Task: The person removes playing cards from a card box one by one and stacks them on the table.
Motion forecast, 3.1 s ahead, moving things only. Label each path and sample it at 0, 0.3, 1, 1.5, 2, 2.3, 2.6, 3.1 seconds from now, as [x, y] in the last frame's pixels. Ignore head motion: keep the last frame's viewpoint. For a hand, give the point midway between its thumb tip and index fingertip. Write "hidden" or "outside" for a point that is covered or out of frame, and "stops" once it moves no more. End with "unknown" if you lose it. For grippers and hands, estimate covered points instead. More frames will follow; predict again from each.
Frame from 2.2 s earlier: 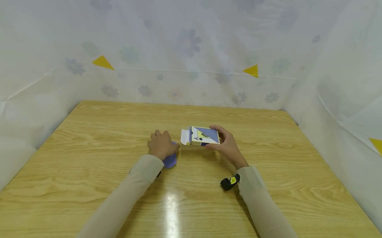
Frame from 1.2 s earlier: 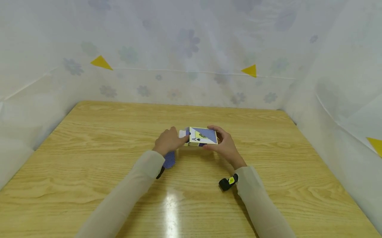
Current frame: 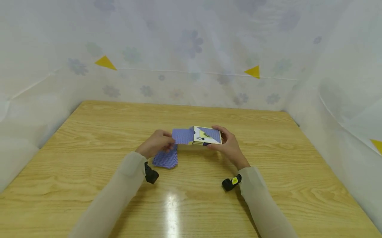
blue-backed playing card: [183, 136] [182, 135] [171, 138] [166, 148] [166, 152] stops
left hand: [176, 141] [171, 136] [161, 130] [162, 135] [164, 139] [163, 139] [162, 138] [183, 132]

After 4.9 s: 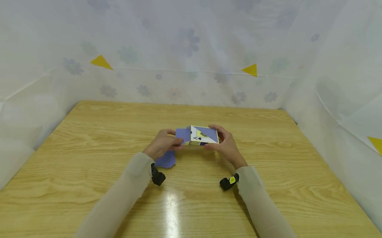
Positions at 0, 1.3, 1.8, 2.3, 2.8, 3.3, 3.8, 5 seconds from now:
playing card box: [204, 136] [207, 134] [206, 135] [206, 136] [206, 137] [205, 137] [205, 138] [204, 145]
blue-backed playing card: [184, 135] [164, 144] [163, 150] [164, 151] [164, 152] [165, 152] [166, 151] [164, 153]
left hand: [182, 138] [159, 133] [161, 136] [162, 139] [162, 142] [161, 142] [163, 142] [157, 140]
right hand: [208, 136] [211, 134] [211, 135] [209, 136] [210, 137] [209, 137] [209, 138] [208, 145]

